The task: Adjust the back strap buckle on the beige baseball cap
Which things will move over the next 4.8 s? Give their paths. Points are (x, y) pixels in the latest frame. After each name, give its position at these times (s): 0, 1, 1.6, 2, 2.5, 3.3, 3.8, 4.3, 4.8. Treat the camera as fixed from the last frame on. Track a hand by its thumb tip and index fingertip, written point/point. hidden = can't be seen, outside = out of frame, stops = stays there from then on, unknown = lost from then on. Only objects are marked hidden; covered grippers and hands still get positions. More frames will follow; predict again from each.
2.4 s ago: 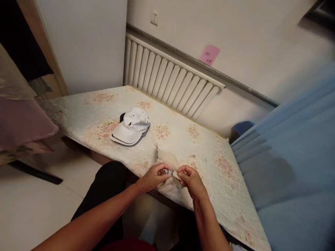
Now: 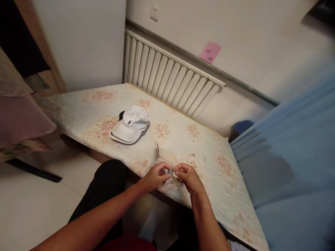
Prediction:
left hand: (170, 176)/(170, 171) (169, 176)/(170, 171) (170, 175)/(170, 171) (170, 175)/(170, 170) (170, 175)/(170, 171) (171, 175)/(170, 171) (171, 175)/(170, 171) (168, 175)/(170, 169) (175, 169)/(171, 171)

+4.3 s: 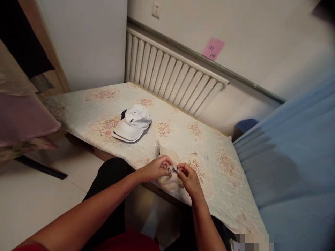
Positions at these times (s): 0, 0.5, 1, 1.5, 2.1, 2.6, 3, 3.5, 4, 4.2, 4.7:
left hand: (170, 173)/(172, 167) (176, 167)/(172, 169) (172, 169)/(170, 169) (169, 171)/(167, 172) (164, 173)/(162, 173) (164, 174)/(162, 171) (164, 173)/(162, 171) (165, 174)/(163, 171) (164, 171)/(170, 167) (169, 171)/(171, 167) (168, 172)/(171, 169)
right hand: (177, 172)/(176, 169) (175, 176)/(173, 167) (175, 174)/(175, 170) (177, 177)/(175, 174) (176, 178)/(174, 173) (175, 178)/(173, 171) (173, 174)/(172, 174) (172, 173)/(172, 175) (174, 174)/(170, 169) (175, 176)/(170, 168) (175, 177)/(171, 175)

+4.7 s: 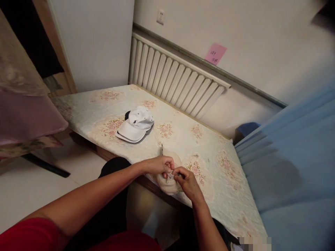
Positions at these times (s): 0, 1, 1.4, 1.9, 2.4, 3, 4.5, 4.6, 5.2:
beige baseball cap: (170, 173) (166, 172) (163, 169) (164, 166) (163, 165) stops
left hand: (170, 172)/(173, 170) (168, 173)/(169, 170) (170, 175)/(174, 170) (173, 171)/(172, 166) (171, 174)/(171, 168) (171, 176)/(171, 171) (171, 178)/(169, 173) stops
right hand: (176, 178)/(172, 175) (176, 178)/(175, 178) (175, 176)/(172, 174) (175, 176)/(172, 174) (172, 177)/(174, 173) (172, 180)/(175, 178) (175, 177)/(176, 179) (174, 177)/(175, 179) (171, 180)/(172, 183)

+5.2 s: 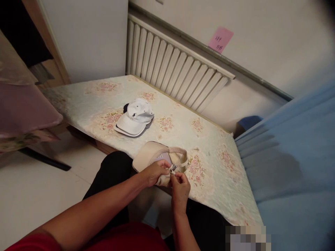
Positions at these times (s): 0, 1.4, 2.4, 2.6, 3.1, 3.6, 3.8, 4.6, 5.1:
right hand: (172, 174)/(173, 176) (175, 173)/(175, 176) (172, 173)/(173, 178) (174, 174)/(172, 176) (173, 171)/(172, 165) (173, 173)/(169, 169) (172, 173)/(168, 170) stops

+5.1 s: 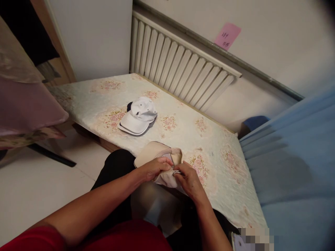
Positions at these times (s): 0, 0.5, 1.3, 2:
right hand: (176, 174)/(172, 171) (177, 173)/(172, 170) (191, 176)/(191, 174) (181, 178)/(186, 170)

